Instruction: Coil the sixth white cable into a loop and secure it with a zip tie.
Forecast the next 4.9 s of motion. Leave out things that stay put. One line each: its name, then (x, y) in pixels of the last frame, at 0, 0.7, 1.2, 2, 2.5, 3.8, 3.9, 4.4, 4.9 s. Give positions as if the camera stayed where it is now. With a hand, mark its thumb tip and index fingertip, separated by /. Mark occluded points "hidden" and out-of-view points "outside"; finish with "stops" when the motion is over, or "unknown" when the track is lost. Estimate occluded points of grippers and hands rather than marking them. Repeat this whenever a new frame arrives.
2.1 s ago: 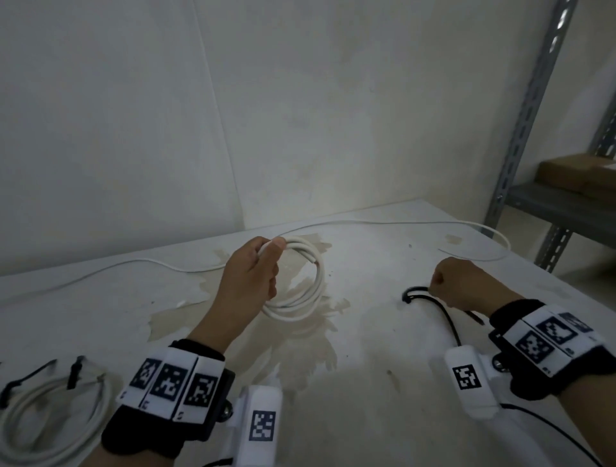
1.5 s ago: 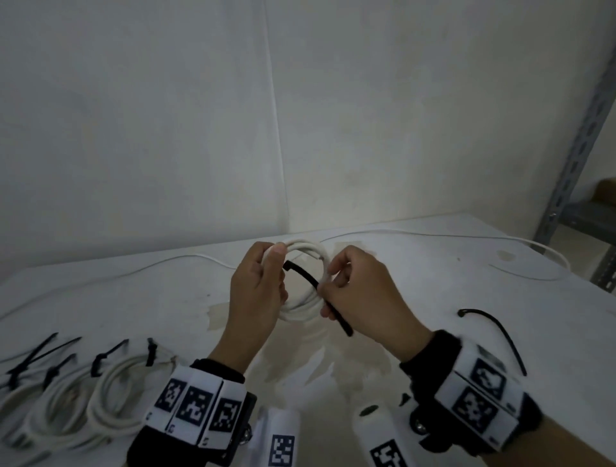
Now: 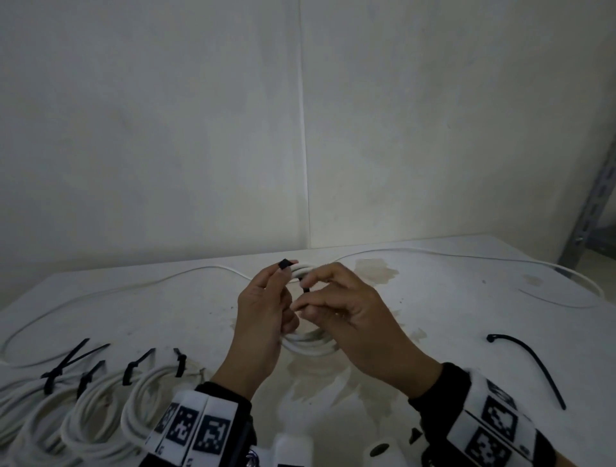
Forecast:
white cable: (310, 313) (313, 317) (312, 316) (300, 309) (301, 325) (294, 334) (293, 325) (264, 323) (221, 338)
black zip tie: (296, 272) (301, 277) (300, 276) (290, 265) (301, 286) (312, 243) (295, 237) (275, 252) (244, 265)
left hand: (287, 268)/(302, 268) (282, 262)/(310, 268) (284, 261)/(310, 271) (283, 261)/(299, 267) (299, 279)/(304, 275) (309, 284)/(307, 294) (294, 272)/(298, 283) (228, 278)/(254, 311) (195, 301)/(215, 285)
right hand: (298, 304)/(286, 304) (305, 287)/(311, 299) (304, 286)/(309, 297) (294, 277)/(293, 289) (290, 255)/(285, 271) (294, 237)/(301, 247) (291, 241)/(292, 256) (279, 263)/(272, 289) (230, 288)/(221, 302)

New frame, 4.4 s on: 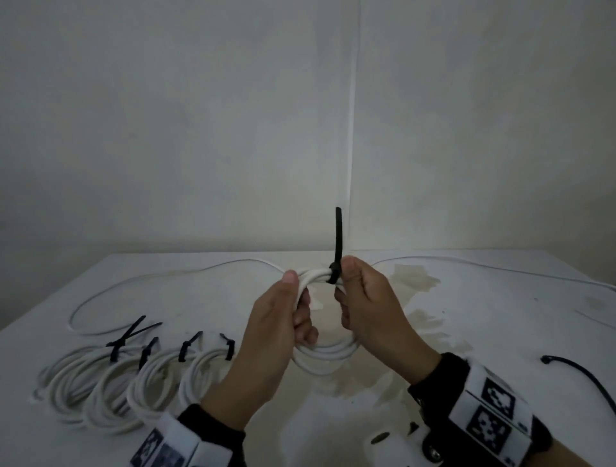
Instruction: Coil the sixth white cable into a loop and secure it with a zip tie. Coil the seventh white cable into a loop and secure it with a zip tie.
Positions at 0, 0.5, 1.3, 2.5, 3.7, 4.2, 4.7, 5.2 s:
white cable: (323, 316) (289, 324) (286, 310) (293, 312) (288, 309) (305, 344) (260, 377) (259, 372)
black zip tie: (338, 248) (314, 257) (323, 255) (337, 247) (329, 253) (322, 286) (270, 330) (268, 335)
left hand: (291, 270)/(314, 303) (262, 289)/(278, 275) (242, 267)/(260, 262) (272, 266)/(286, 264) (269, 260)/(281, 259) (274, 323)/(281, 299) (240, 353)/(242, 354) (183, 283)/(177, 280)
right hand: (342, 259)/(331, 284) (290, 279)/(281, 292) (297, 272)/(282, 279) (307, 268)/(287, 263) (301, 296)/(287, 266) (309, 316)/(298, 296) (288, 322)/(295, 304) (297, 297)/(308, 282)

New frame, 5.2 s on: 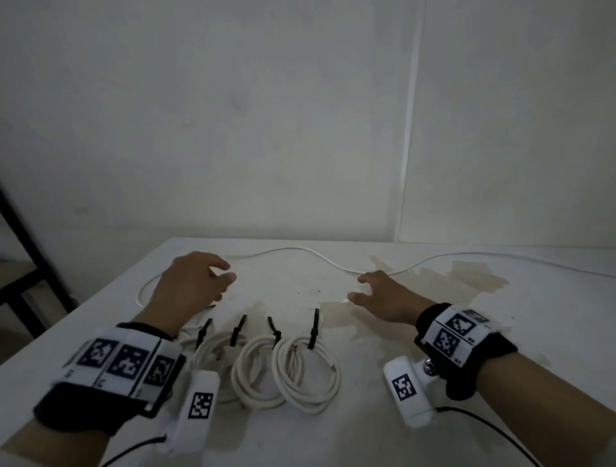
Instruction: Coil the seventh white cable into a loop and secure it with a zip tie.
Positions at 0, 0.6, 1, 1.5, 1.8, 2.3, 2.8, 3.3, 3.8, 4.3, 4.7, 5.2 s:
white cable: (361, 273) (326, 260) (338, 235) (365, 199) (367, 193) (355, 174) (363, 183) (349, 171) (350, 198) (333, 204) (328, 244) (326, 252)
left hand: (235, 271)/(230, 268) (286, 235)/(286, 229) (337, 237)/(336, 233) (310, 203)/(308, 212) (297, 186)/(296, 197) (320, 176)/(316, 184) (259, 195)/(258, 209) (287, 166)/(288, 179) (279, 169)/(293, 186) (325, 204)/(338, 213) (335, 212)/(339, 226) (327, 218)/(334, 232)
right hand: (346, 291)/(357, 276) (342, 275)/(344, 263) (337, 225)/(339, 231) (417, 184)/(416, 199) (437, 204)/(428, 195) (387, 164)/(389, 174) (474, 170)/(470, 183) (413, 179)/(409, 191) (433, 238)/(423, 233) (340, 221)/(339, 224) (335, 213)/(332, 218) (339, 214)/(333, 223)

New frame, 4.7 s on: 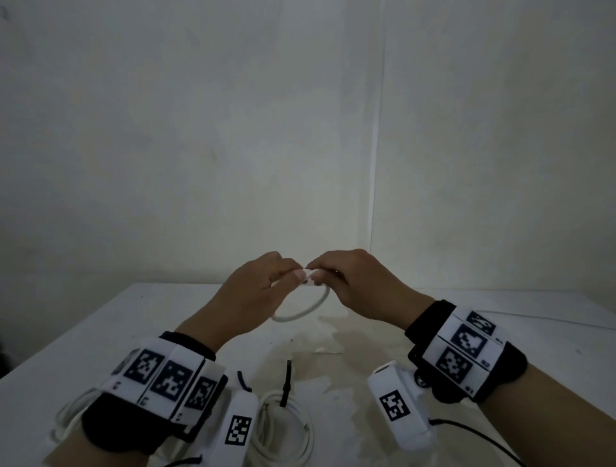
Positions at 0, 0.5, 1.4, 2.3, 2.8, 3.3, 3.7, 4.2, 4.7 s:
white cable: (300, 295) (298, 303) (321, 296) (298, 302) (314, 299) (323, 290) (322, 281) (244, 259) (258, 261)
left hand: (307, 266)/(311, 280) (300, 272)/(306, 284) (291, 285)/(293, 289) (281, 295)/(274, 291) (288, 266)/(308, 297) (292, 262)/(320, 288) (295, 253)/(317, 274) (213, 239)/(228, 250) (236, 242)/(254, 261)
right hand: (307, 267)/(304, 270) (311, 267)/(306, 277) (323, 260)/(319, 268) (311, 278)/(315, 289) (328, 269)/(332, 278) (338, 259)/(341, 267) (338, 249)/(341, 258) (367, 266)/(367, 269) (298, 314)/(299, 321)

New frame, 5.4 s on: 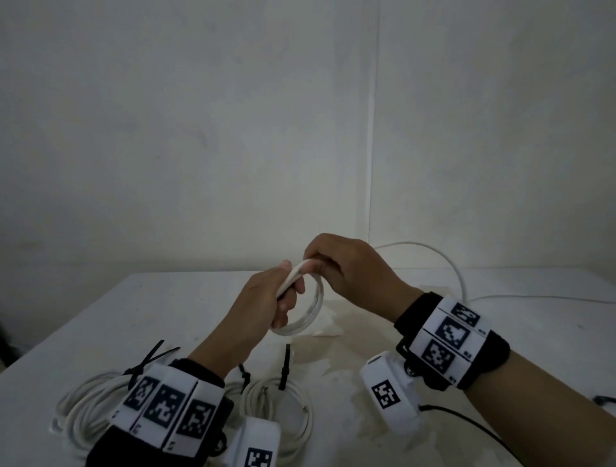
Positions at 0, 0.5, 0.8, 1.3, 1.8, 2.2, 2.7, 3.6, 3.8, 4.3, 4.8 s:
white cable: (298, 297) (301, 285) (283, 268) (232, 234) (288, 259) (318, 299) (307, 273) (287, 260) (262, 250) (238, 245) (306, 278)
left hand: (286, 258)/(301, 293) (285, 252)/(293, 277) (255, 237)/(265, 257) (207, 212)/(217, 226) (279, 239)/(292, 262) (300, 263)/(318, 301) (271, 234)/(283, 264) (253, 226)/(264, 255) (224, 219)/(239, 246) (210, 222)/(229, 249) (306, 261)/(309, 291)
right hand: (302, 255)/(310, 259) (326, 239)/(323, 250) (341, 255)/(326, 244) (325, 289)/(324, 290) (294, 288)/(296, 282) (322, 252)/(326, 256) (325, 251)/(317, 259) (346, 259)/(333, 237) (347, 283)/(338, 249) (337, 307)/(325, 308) (317, 285)/(316, 283)

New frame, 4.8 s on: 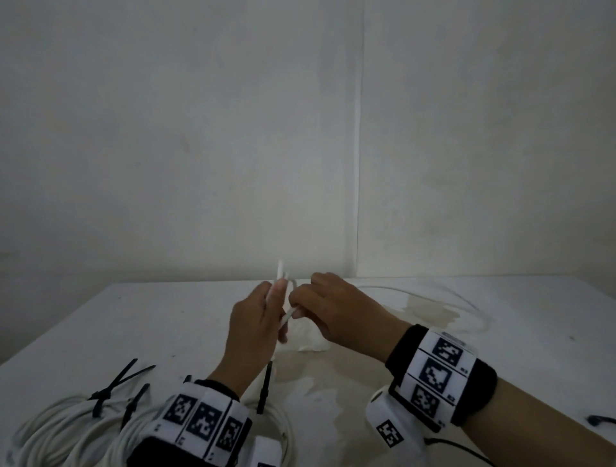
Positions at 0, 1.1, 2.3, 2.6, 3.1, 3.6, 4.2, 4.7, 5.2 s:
white cable: (284, 294) (321, 335) (316, 348) (312, 343) (321, 323) (337, 334) (245, 285) (228, 272) (314, 336)
left hand: (283, 277)/(287, 308) (306, 274)/(306, 322) (304, 297)/(286, 332) (282, 289)/(287, 331) (302, 275)/(310, 308) (316, 278)/(313, 315) (200, 257)/(213, 284) (191, 248)/(218, 275) (292, 283)/(307, 319)
right hand: (297, 300)/(294, 300) (317, 269)/(313, 278) (301, 315)/(329, 325) (312, 289)/(322, 317) (316, 264)/(334, 296) (332, 271)/(348, 302) (354, 288)/(347, 290) (291, 328)/(304, 331) (285, 312)/(307, 302)

